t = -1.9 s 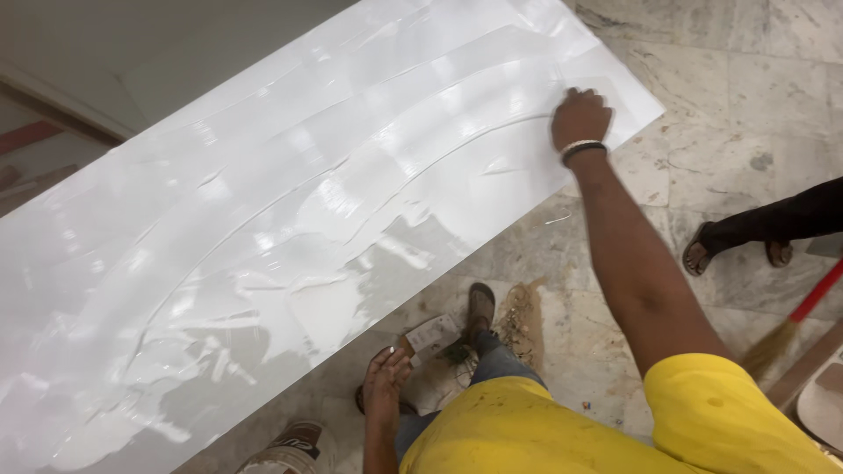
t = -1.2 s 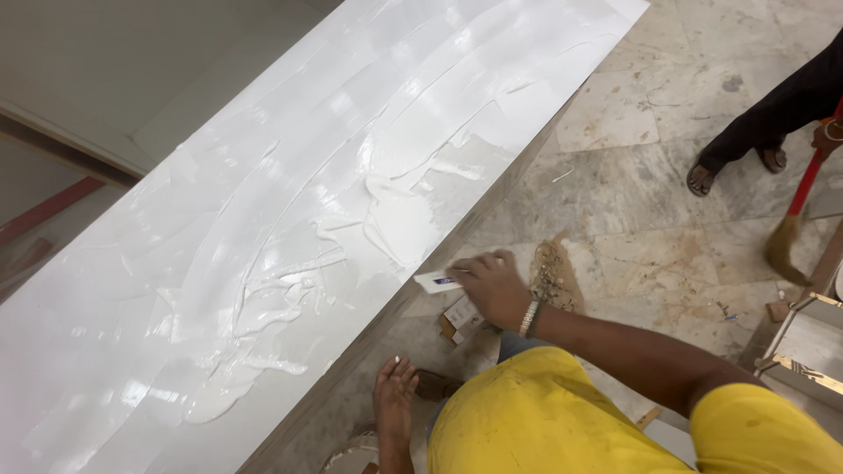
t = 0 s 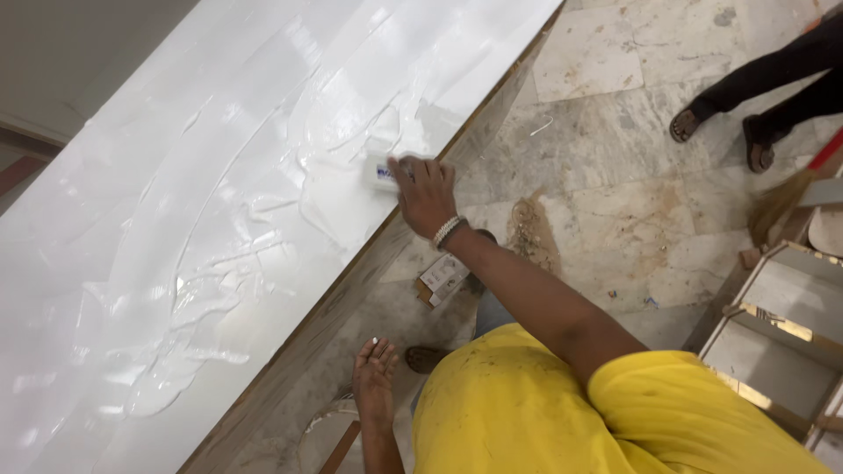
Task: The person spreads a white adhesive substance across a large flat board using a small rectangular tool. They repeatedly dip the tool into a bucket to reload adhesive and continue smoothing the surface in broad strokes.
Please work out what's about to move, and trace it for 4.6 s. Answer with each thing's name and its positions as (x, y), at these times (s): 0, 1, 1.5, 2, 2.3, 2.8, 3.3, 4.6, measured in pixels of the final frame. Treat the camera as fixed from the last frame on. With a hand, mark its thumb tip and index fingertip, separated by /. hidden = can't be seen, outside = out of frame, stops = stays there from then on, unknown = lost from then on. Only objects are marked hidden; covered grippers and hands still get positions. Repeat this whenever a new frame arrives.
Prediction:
small white rectangular spreader card: (383, 170) (415, 94) (429, 134) (444, 139) (482, 41) (311, 99) (205, 367) (112, 411)
left hand: (368, 357)/(373, 341) (354, 375)/(357, 355) (332, 313)/(337, 292) (351, 309)/(353, 290) (352, 336)/(355, 314) (307, 428)/(310, 399) outside/(288, 472) outside/(279, 473)
right hand: (403, 190)/(389, 157) (436, 105)/(431, 94) (451, 144)/(436, 130) (464, 142)/(461, 123) (495, 68)/(499, 53) (316, 113)/(323, 94) (231, 358)/(192, 358) (143, 408)/(109, 398)

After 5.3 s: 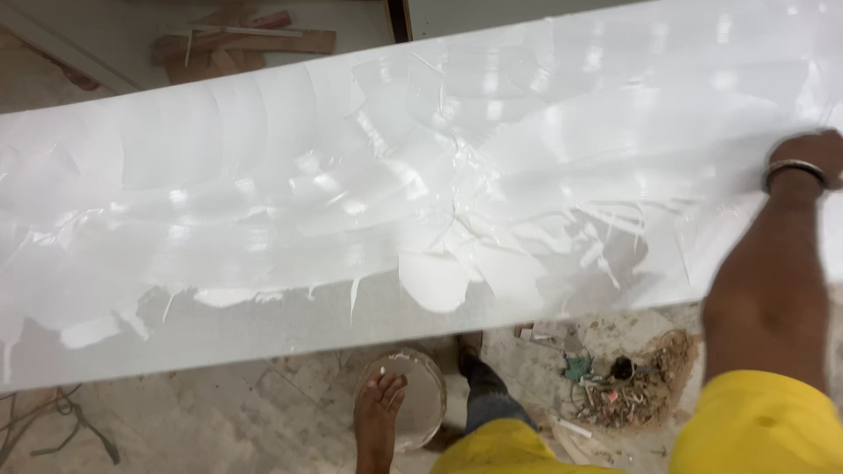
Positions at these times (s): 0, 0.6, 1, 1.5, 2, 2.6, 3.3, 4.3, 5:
small white rectangular spreader card: (397, 262) (379, 271) (591, 310) outside (521, 193) (681, 295) (809, 222) (718, 271) (565, 135)
left hand: (370, 382)/(382, 372) (339, 372)/(355, 355) (350, 377)/(367, 367) (435, 352)/(447, 340) (450, 350)/(463, 339) (460, 372)/(472, 361) (466, 372)/(476, 361) (377, 409)/(393, 399) (367, 352)/(397, 338)

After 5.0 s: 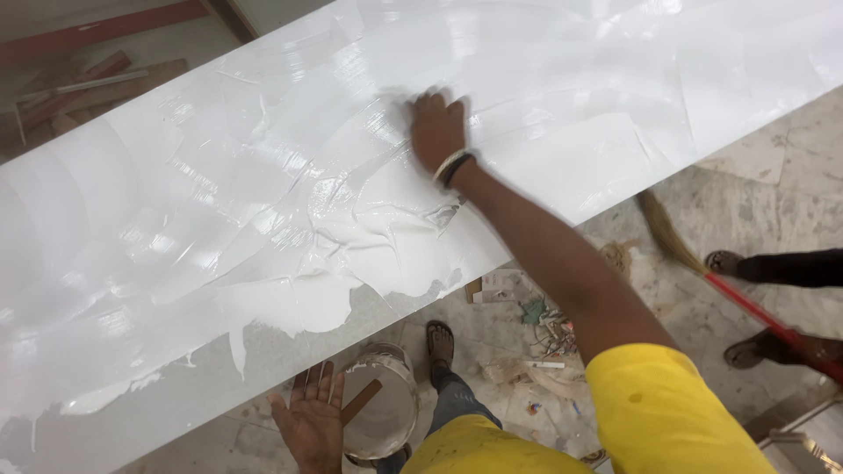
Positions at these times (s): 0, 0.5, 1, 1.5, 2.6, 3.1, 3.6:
small white rectangular spreader card: (410, 105) (262, 214) (101, 333) outside (449, 170) (175, 280) (344, 297)
left hand: (269, 393)/(307, 364) (280, 408)/(305, 378) outside/(223, 456) outside outside/(64, 461) (117, 464)/(169, 444) (183, 442)/(228, 426)

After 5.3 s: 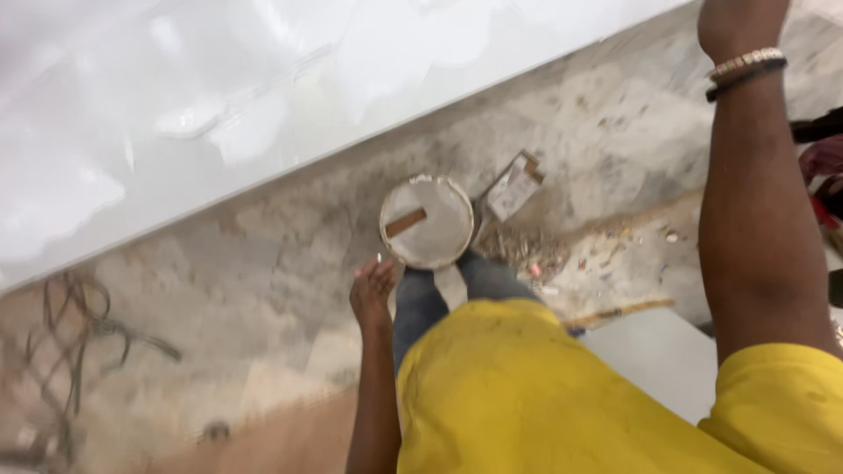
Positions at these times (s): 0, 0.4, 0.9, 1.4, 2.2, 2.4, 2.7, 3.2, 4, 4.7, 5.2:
small white rectangular spreader card: hidden outside (459, 144) (572, 1) outside outside outside (212, 197) (382, 111) outside outside
left hand: (355, 273)/(375, 261) (326, 289)/(344, 278) (293, 242)/(321, 233) (285, 224)/(314, 217) (225, 229)/(260, 213) (152, 252)/(195, 228) (81, 270)/(126, 245) (109, 253)/(155, 233) (244, 228)/(279, 217) (264, 238)/(294, 225) (37, 303)/(83, 271)
right hand: outside outside (488, 160)/(479, 129) (567, 40)/outside (592, 26)/(613, 14) outside (253, 6)/outside (233, 209)/(202, 175) (407, 131)/(405, 86) (546, 27)/(557, 5) outside

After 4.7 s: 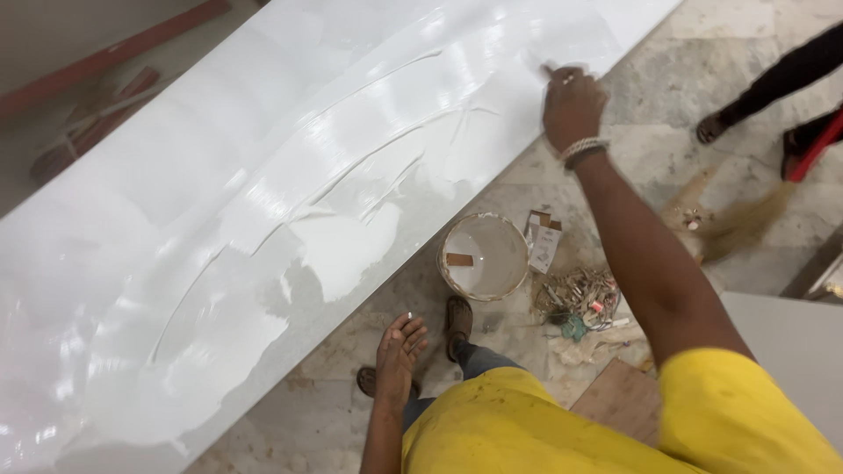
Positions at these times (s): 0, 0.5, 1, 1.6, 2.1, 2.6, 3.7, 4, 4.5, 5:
small white rectangular spreader card: (544, 72) (292, 105) (281, 271) (511, 79) (304, 129) (240, 337) (367, 193) (397, 283) (424, 255) (494, 90)
left hand: (394, 331)/(406, 316) outside/(236, 433) (238, 435)/(273, 400) (273, 394)/(303, 364) outside/(187, 451) outside/(231, 449) (318, 394)/(328, 369) (330, 381)/(342, 357) (344, 372)/(355, 349) (289, 406)/(308, 383)
right hand: (550, 93)/(550, 79) (298, 116)/(311, 98) (303, 290)/(274, 270) (518, 106)/(519, 89) (313, 150)/(313, 129) (263, 363)/(243, 340) (396, 210)/(376, 198) (426, 280)/(416, 263) (455, 260)/(443, 239) (496, 118)/(507, 107)

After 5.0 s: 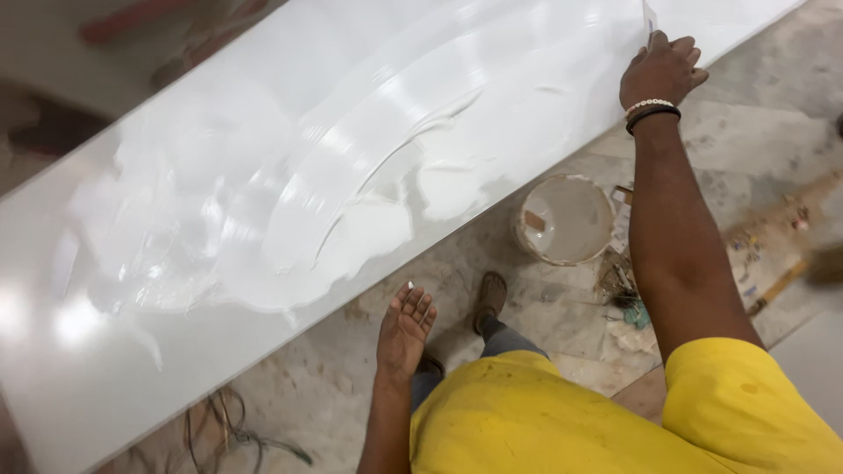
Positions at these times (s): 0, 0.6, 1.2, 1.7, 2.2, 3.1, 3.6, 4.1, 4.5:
small white rectangular spreader card: (649, 25) (389, 207) (594, 83) (466, 152) (479, 219) hidden hidden hidden (265, 205)
left hand: (394, 303)/(409, 289) (325, 357)/(346, 343) (361, 320)/(382, 310) (367, 316)/(388, 306) (374, 311)/(395, 303) (342, 326)/(361, 310) (225, 430)/(241, 405) outside outside/(152, 473)
right hand: (644, 57)/(657, 47) (408, 225)/(391, 201) (608, 107)/(610, 95) (486, 173)/(479, 152) (499, 221)/(507, 203) (613, 90)/(619, 76) (378, 161)/(378, 143) unknown

